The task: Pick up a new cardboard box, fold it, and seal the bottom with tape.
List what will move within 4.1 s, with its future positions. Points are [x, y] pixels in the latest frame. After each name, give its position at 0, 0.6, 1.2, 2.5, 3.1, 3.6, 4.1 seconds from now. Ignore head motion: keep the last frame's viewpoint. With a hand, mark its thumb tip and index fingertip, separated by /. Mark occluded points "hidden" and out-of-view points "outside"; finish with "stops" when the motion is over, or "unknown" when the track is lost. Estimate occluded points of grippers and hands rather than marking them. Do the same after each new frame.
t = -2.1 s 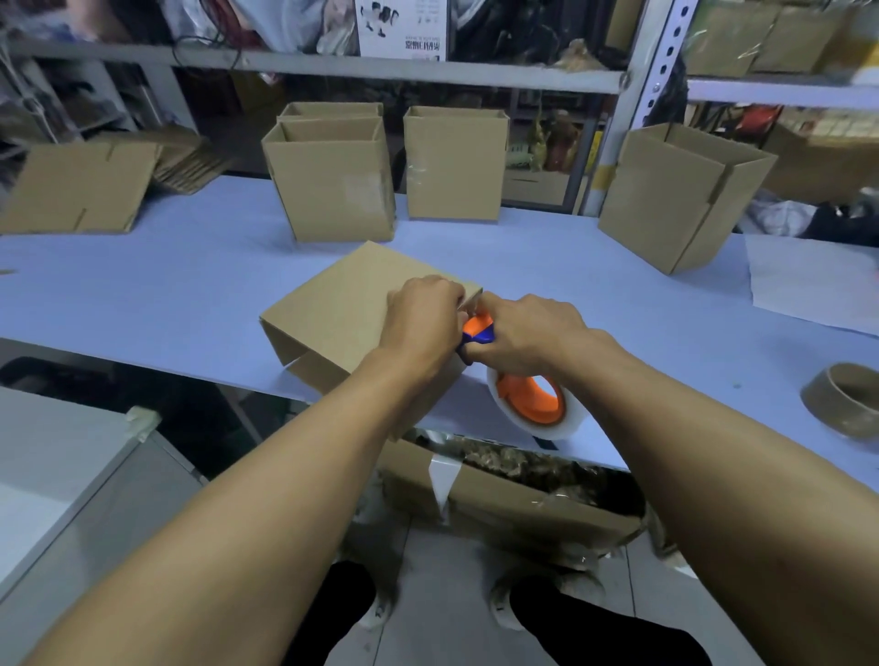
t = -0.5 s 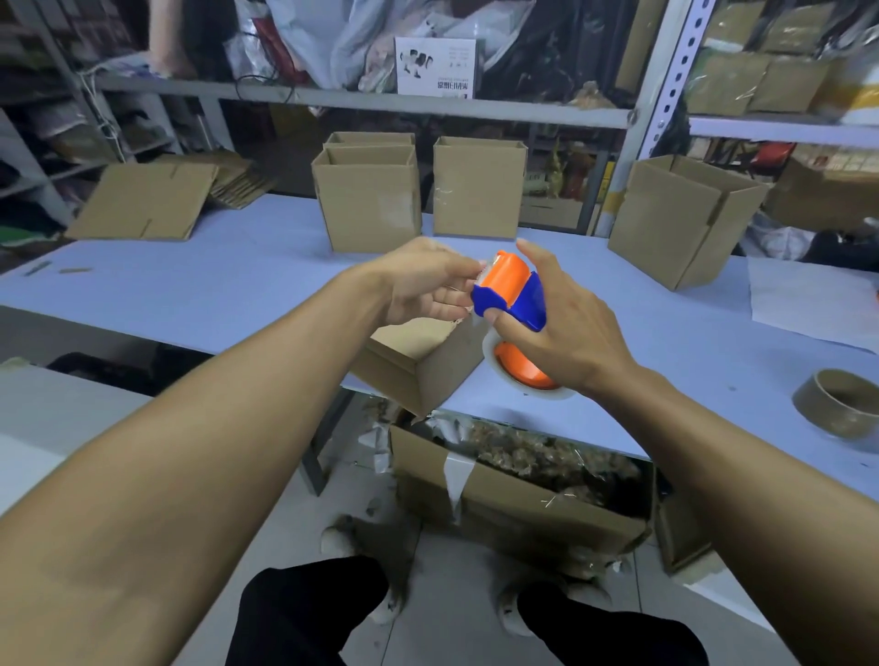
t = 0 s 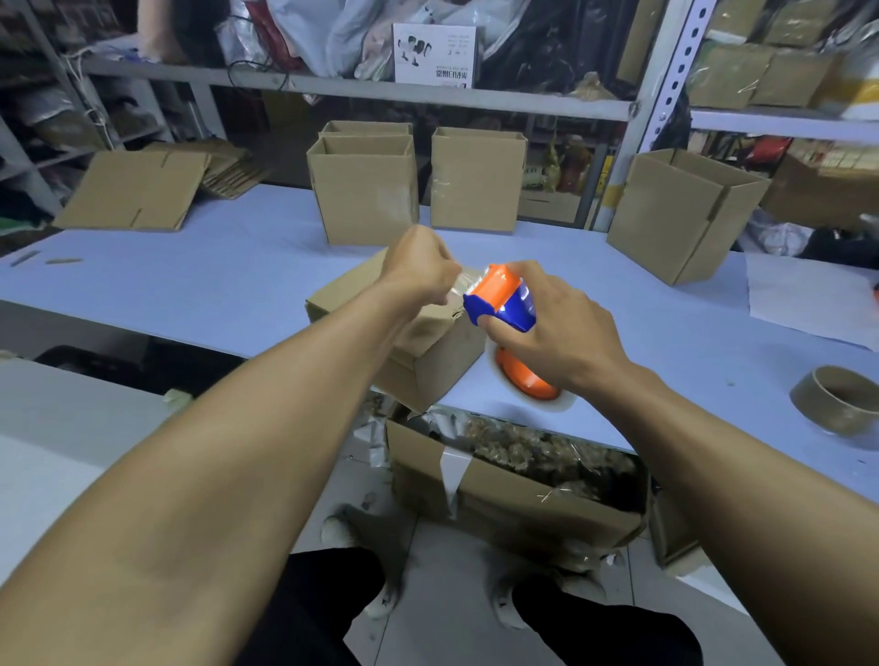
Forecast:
orange and blue tape dispenser: [519, 334] [525, 359] [519, 361] [518, 369] [524, 369] [556, 362] [531, 324]
left hand: [441, 268]/[441, 282] [438, 274]/[436, 284] [430, 281]/[388, 268] [474, 325]/[453, 288] [466, 317]/[460, 281] [477, 324]/[459, 290] [479, 283]/[481, 299]
right hand: [490, 314]/[512, 277] [485, 329]/[513, 304] [480, 332]/[509, 306] [471, 344]/[493, 319] [474, 349]/[491, 331] [514, 336]/[535, 308] [502, 311]/[522, 262]

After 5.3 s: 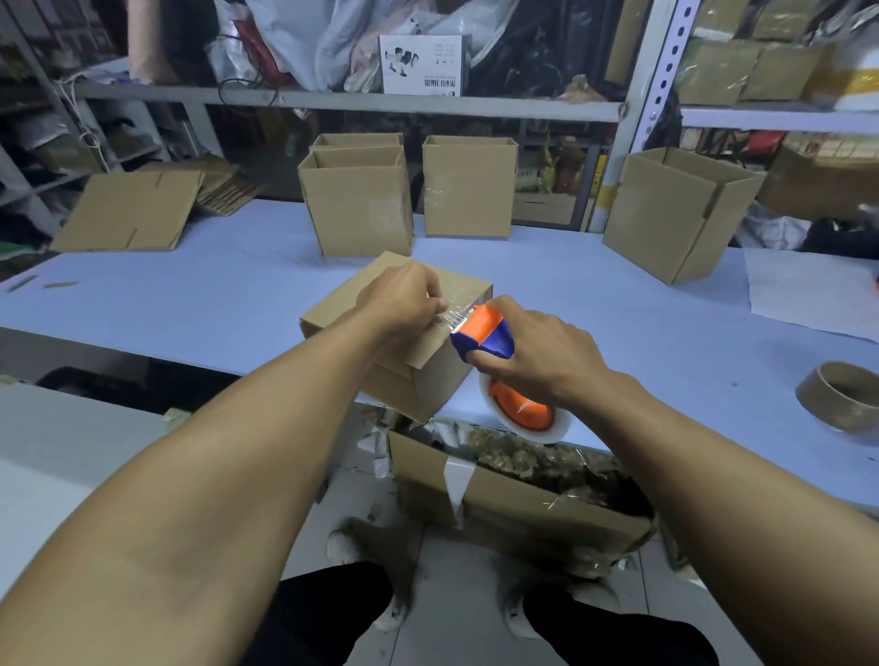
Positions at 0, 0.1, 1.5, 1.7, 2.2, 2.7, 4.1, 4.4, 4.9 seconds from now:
small brown cardboard box: [400, 332] [399, 330] [398, 331] [397, 329] [394, 324] [415, 325] [426, 324] stops
orange and blue tape dispenser: [511, 372] [506, 373] [525, 400] [513, 393] [509, 387] [572, 345] [592, 365] stops
left hand: [446, 302]/[437, 311] [444, 305]/[434, 312] [434, 373]/[448, 303] [453, 377]/[446, 305] [449, 333]/[438, 284] [449, 343]/[455, 290] [419, 342]/[421, 333] [416, 346]/[421, 330] [441, 355]/[435, 298]
right hand: [472, 346]/[493, 307] [466, 351]/[488, 315] [480, 370]/[508, 347] [460, 367]/[485, 339] [454, 369]/[475, 358] [530, 347]/[539, 303] [442, 336]/[441, 335] [467, 344]/[455, 330] [446, 340]/[458, 308]

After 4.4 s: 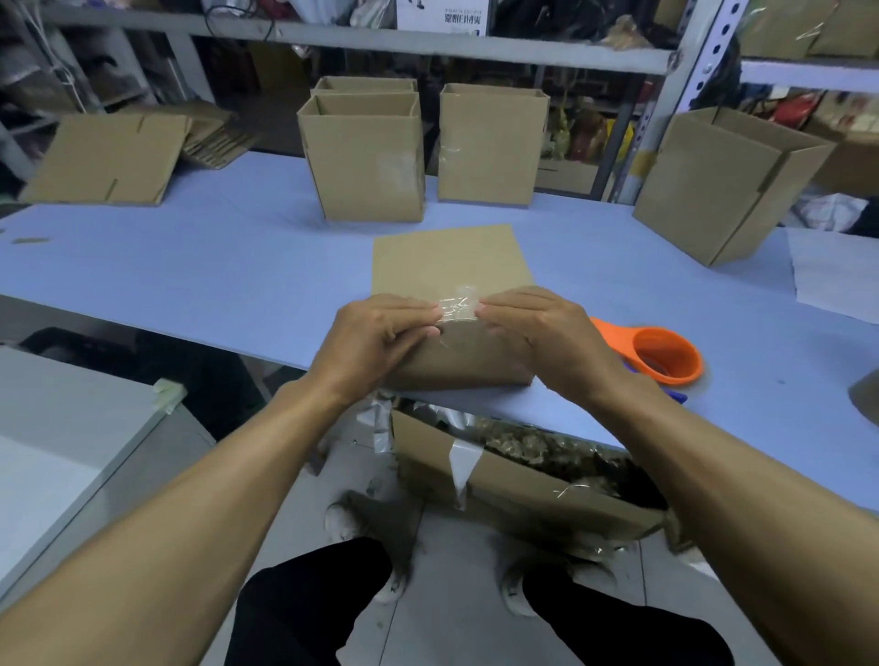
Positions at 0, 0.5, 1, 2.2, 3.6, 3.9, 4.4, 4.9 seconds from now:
small brown cardboard box: [452, 305] [455, 304] [454, 305] [453, 303] [508, 210] [491, 202] [459, 283] [442, 307]
left hand: [436, 329]/[442, 311] [462, 340]/[456, 273] [460, 345]/[462, 272] [435, 329]/[432, 298] [413, 177]/[389, 150] [425, 232]/[414, 221] [386, 270]/[381, 303] [381, 294]/[364, 278]
right hand: [493, 328]/[480, 312] [470, 323]/[482, 286] [471, 347]/[472, 280] [477, 321]/[473, 275] [527, 257]/[604, 166] [558, 229]/[602, 175] [536, 263]/[519, 269] [530, 284]/[532, 272]

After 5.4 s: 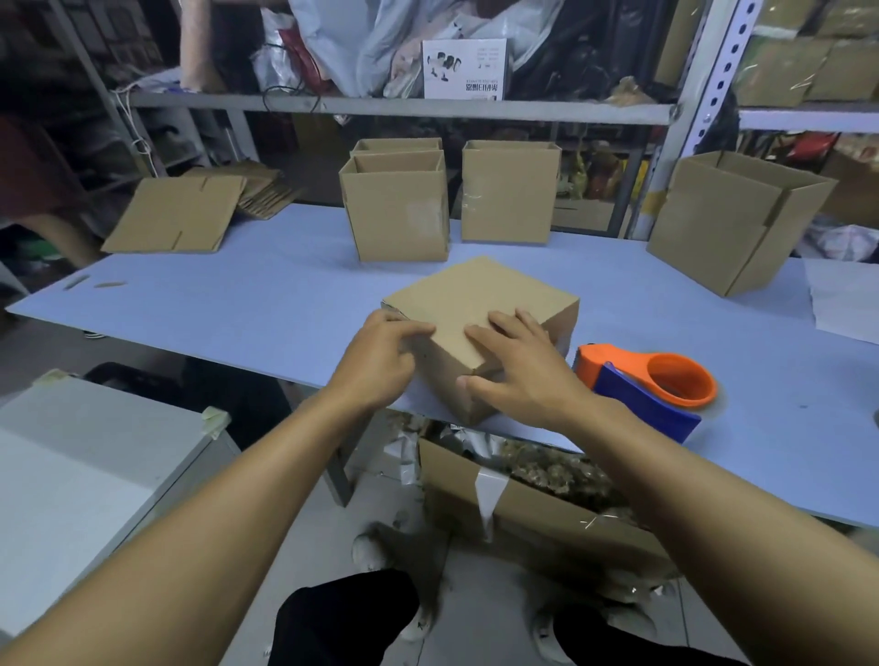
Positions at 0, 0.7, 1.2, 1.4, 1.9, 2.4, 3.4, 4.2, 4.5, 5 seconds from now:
small brown cardboard box: [479, 334] [475, 338] [475, 338] [476, 336] [480, 335] [486, 336] [498, 334] [508, 340] stops
orange and blue tape dispenser: [644, 386] [644, 386] [644, 386] [644, 386] [644, 386] [646, 379] [630, 366] [635, 358] [638, 358] [629, 411]
left hand: [399, 352]/[430, 323] [457, 370]/[432, 305] [452, 365]/[442, 337] [474, 363]/[468, 328] [472, 367]/[474, 337] [477, 366]/[485, 340] [510, 332]/[518, 312] [573, 299]/[572, 300] [572, 277]/[576, 288] [516, 303]/[505, 328]
right hand: [462, 375]/[468, 324] [505, 373]/[495, 330] [480, 364]/[486, 331] [483, 363]/[486, 329] [518, 360]/[522, 361] [595, 378]/[617, 347] [594, 374]/[610, 341] [595, 368]/[611, 330] [603, 333]/[606, 281] [575, 362]/[595, 337]

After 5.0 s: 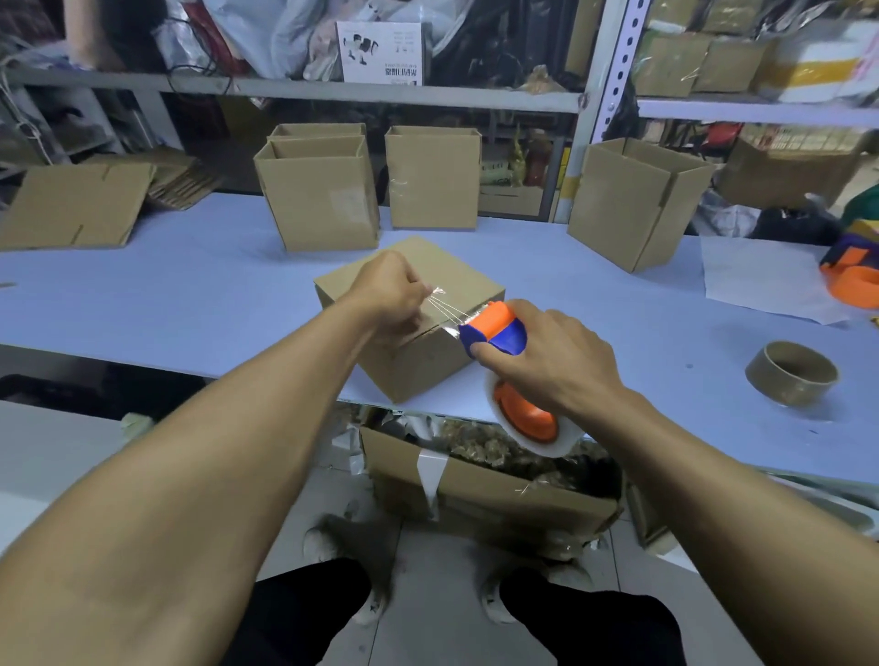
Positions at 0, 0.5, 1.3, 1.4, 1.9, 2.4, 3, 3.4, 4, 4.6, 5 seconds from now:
small brown cardboard box: [409, 316] [409, 316] [413, 310] [413, 310] [409, 314] [408, 311] [406, 306] [406, 305] [391, 319] stops
orange and blue tape dispenser: [519, 378] [524, 375] [520, 375] [518, 374] [533, 383] [523, 387] [509, 373] [509, 378] [516, 329] [494, 303] [504, 351]
left hand: [428, 285]/[416, 309] [441, 282]/[428, 295] [430, 282]/[436, 253] [459, 320]/[459, 277] [450, 332]/[452, 287] [459, 322]/[445, 310] [461, 327]/[459, 295] [452, 343]/[456, 301] [418, 270]/[421, 249] [446, 276]/[451, 278] [418, 270]/[403, 293]
right hand: [477, 337]/[499, 313] [485, 338]/[508, 316] [483, 336]/[512, 316] [480, 336]/[507, 309] [489, 348]/[510, 326] [473, 351]/[500, 344] [465, 348]/[483, 356] [463, 361]/[480, 365] [485, 312]/[502, 273] [471, 300]/[491, 239] [462, 320]/[481, 291]

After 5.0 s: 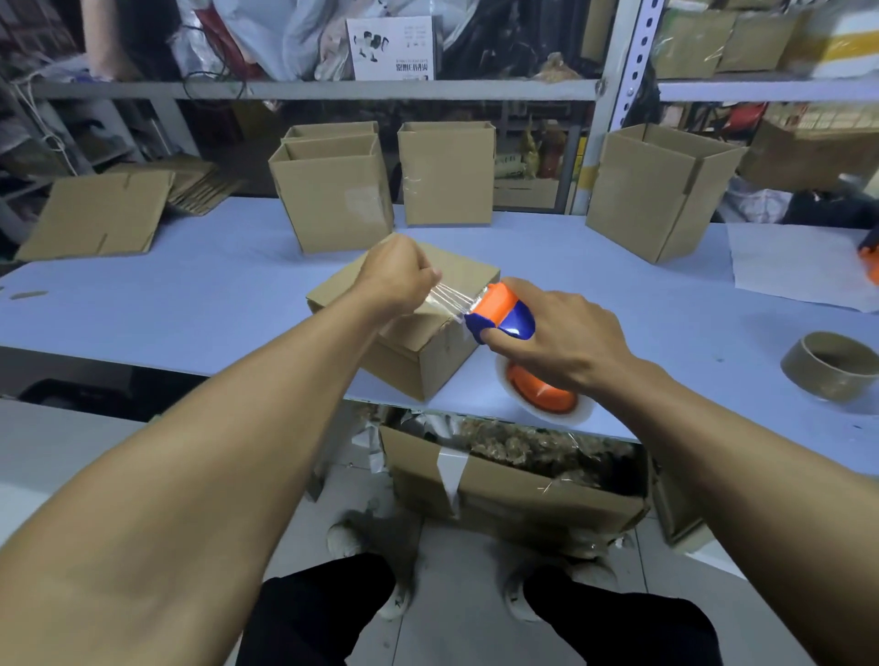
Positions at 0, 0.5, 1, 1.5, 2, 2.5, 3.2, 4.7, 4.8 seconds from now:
small brown cardboard box: [407, 317] [406, 311] [407, 308] [404, 312] [407, 310] [403, 305] [401, 302] [394, 313] [389, 313]
orange and blue tape dispenser: [527, 349] [513, 358] [511, 359] [522, 368] [529, 378] [511, 367] [509, 363] [575, 343] [575, 343]
left hand: [435, 268]/[421, 291] [435, 277]/[431, 287] [424, 285]/[420, 260] [447, 336]/[454, 284] [446, 336]/[453, 284] [462, 313]/[459, 291] [460, 317]/[467, 276] [398, 337]/[392, 316] [399, 337]/[396, 319]
right hand: [482, 318]/[500, 287] [475, 330]/[496, 305] [469, 329]/[493, 300] [482, 338]/[505, 311] [479, 349]/[509, 337] [463, 342]/[482, 333] [460, 345]/[480, 336] [495, 323]/[484, 289] [443, 325]/[433, 308]

